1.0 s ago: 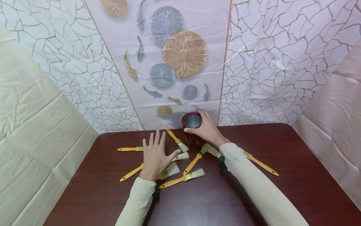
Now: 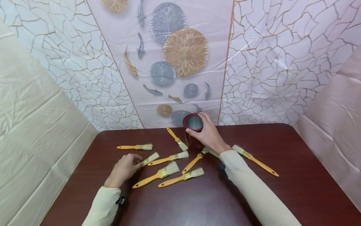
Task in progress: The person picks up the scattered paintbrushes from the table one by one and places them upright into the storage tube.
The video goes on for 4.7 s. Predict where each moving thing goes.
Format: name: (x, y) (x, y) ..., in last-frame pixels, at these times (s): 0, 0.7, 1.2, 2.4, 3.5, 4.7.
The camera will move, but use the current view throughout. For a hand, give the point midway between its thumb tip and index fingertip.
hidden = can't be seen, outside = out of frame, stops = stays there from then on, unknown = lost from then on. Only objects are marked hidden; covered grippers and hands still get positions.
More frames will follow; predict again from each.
yellow-handled paintbrush: (142, 164) (143, 164) (145, 155) (168, 121) (191, 116) (195, 123)
left hand: (147, 162) (148, 165) (149, 156) (175, 115) (194, 108) (197, 112)

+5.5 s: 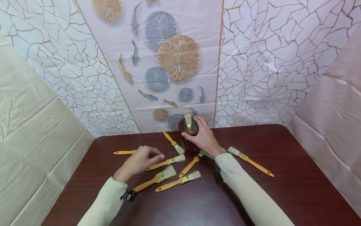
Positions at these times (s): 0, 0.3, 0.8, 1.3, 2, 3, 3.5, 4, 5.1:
wide yellow-handled paintbrush: (155, 180) (155, 180) (156, 179) (158, 177) (160, 161) (173, 117) (178, 110) (184, 120) (188, 127)
left hand: (168, 157) (162, 174) (165, 177) (168, 178) (169, 158) (176, 108) (180, 99) (185, 114) (177, 124)

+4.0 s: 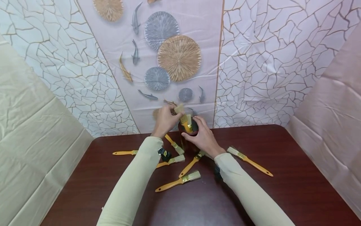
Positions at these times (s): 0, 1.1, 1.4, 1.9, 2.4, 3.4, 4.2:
wide yellow-handled paintbrush: (184, 121) (187, 127) stops
yellow-handled paintbrush: (130, 153) (130, 153) (130, 153) (132, 151) (136, 154) (145, 159) (150, 145)
left hand: (185, 114) (177, 124) (157, 134) (136, 150) (140, 155) (152, 156) (157, 139)

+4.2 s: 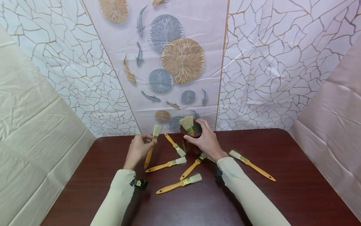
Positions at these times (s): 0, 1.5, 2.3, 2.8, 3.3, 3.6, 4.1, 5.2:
yellow-handled paintbrush: (152, 146) (189, 112) (196, 126) stops
yellow-handled paintbrush: (175, 145) (175, 145) (175, 145) (175, 145) (175, 145) (175, 145) (174, 145) (163, 155)
left hand: (159, 140) (191, 102) (200, 118) (198, 112) (178, 123) (172, 134) (178, 145) (169, 155)

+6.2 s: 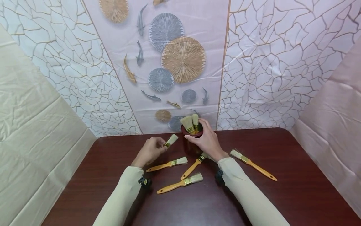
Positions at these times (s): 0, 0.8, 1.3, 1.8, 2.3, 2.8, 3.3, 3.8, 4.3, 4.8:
yellow-handled paintbrush: (163, 149) (173, 120) (187, 112) (190, 127) stops
left hand: (170, 147) (178, 115) (189, 104) (193, 118) (193, 124) (188, 124) (176, 139) (182, 159) (185, 182) (186, 190)

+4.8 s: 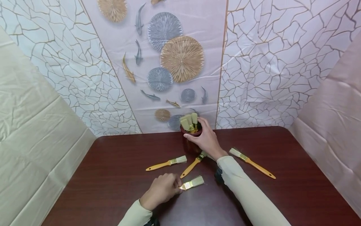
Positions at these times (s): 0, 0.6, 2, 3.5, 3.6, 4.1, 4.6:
yellow-handled paintbrush: (181, 188) (187, 190) (181, 132) (196, 120) (196, 120) (196, 122) (191, 126)
left hand: (185, 189) (193, 192) (186, 125) (200, 120) (200, 119) (198, 121) (191, 116)

